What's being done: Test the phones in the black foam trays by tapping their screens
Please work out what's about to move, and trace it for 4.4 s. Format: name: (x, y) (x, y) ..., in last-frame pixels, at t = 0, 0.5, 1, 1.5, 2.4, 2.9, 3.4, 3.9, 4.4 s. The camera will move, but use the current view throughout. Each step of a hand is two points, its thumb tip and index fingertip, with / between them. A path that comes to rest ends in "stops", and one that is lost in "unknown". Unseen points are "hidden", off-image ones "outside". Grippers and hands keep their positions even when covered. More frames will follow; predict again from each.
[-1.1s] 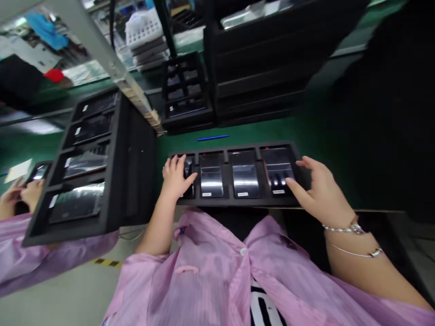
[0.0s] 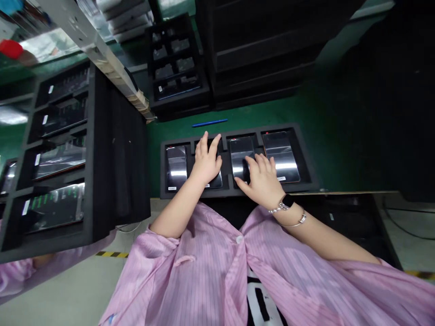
left hand: (217, 156)/(218, 136) (217, 158)/(222, 138) (204, 190)/(200, 172) (206, 197)/(204, 183) (205, 178)/(199, 163) (210, 202)/(205, 188) (197, 164)/(162, 129) (206, 175)/(197, 160) (209, 176)/(199, 160)
right hand: (236, 177)/(246, 157) (236, 175)/(245, 156) (260, 188)/(257, 177) (256, 190)/(255, 178) (247, 180)/(245, 166) (256, 197)/(252, 183) (285, 154)/(297, 116) (241, 179)/(240, 163) (236, 179)/(239, 161)

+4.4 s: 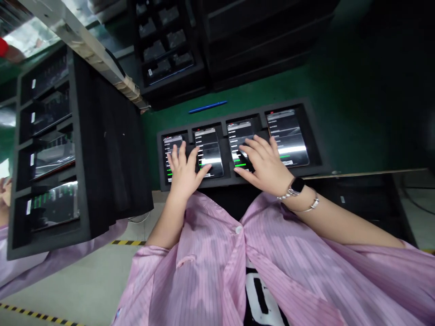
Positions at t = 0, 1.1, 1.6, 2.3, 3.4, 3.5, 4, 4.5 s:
blue pen: (208, 107) (208, 107) (208, 107) (208, 107) (208, 107) (207, 111) (229, 142) (317, 227)
blue pen cap: (194, 110) (194, 110) (194, 110) (194, 110) (194, 110) (193, 114) (203, 144) (272, 224)
left hand: (208, 165)/(197, 149) (199, 175)/(183, 154) (217, 176)/(211, 163) (221, 179)/(216, 164) (185, 181)/(178, 170) (186, 182)/(176, 170) (188, 183)/(165, 168) (279, 234)/(259, 221)
right hand: (237, 167)/(240, 147) (266, 170)/(269, 151) (251, 179)/(256, 158) (246, 183)/(252, 158) (220, 113)/(218, 101) (214, 111)/(218, 102) (245, 142)/(245, 135) (291, 232)/(300, 227)

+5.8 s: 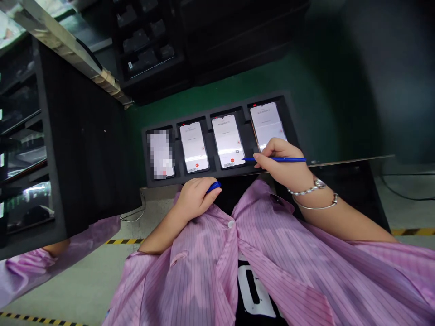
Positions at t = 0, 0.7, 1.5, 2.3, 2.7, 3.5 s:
blue pen: (275, 159) (245, 165) (214, 171) (181, 177) (193, 191) (190, 97)
blue pen cap: (214, 187) (192, 186) (160, 187) (154, 197) (166, 195) (176, 103)
left hand: (221, 189)/(219, 186) (196, 188)/(198, 184) (160, 187)/(165, 184) (155, 196)/(160, 192) (169, 196)/(172, 192) (183, 107)/(182, 100)

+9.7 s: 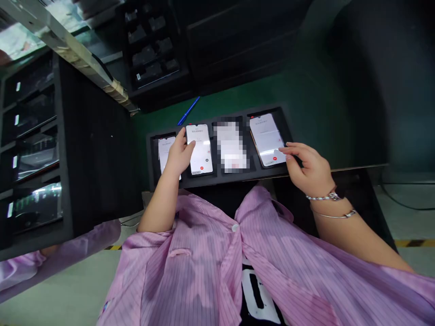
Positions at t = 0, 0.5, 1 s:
right hand: (288, 156)/(279, 153) (253, 168)/(245, 164) (271, 149)/(275, 130)

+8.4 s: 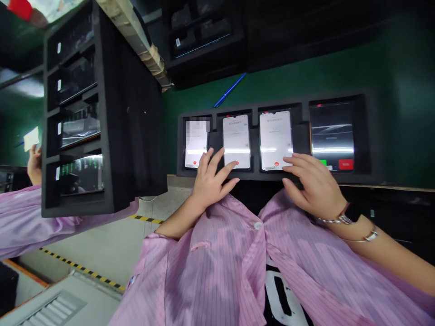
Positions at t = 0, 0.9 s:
right hand: (283, 180)/(279, 170) (317, 175)/(318, 165)

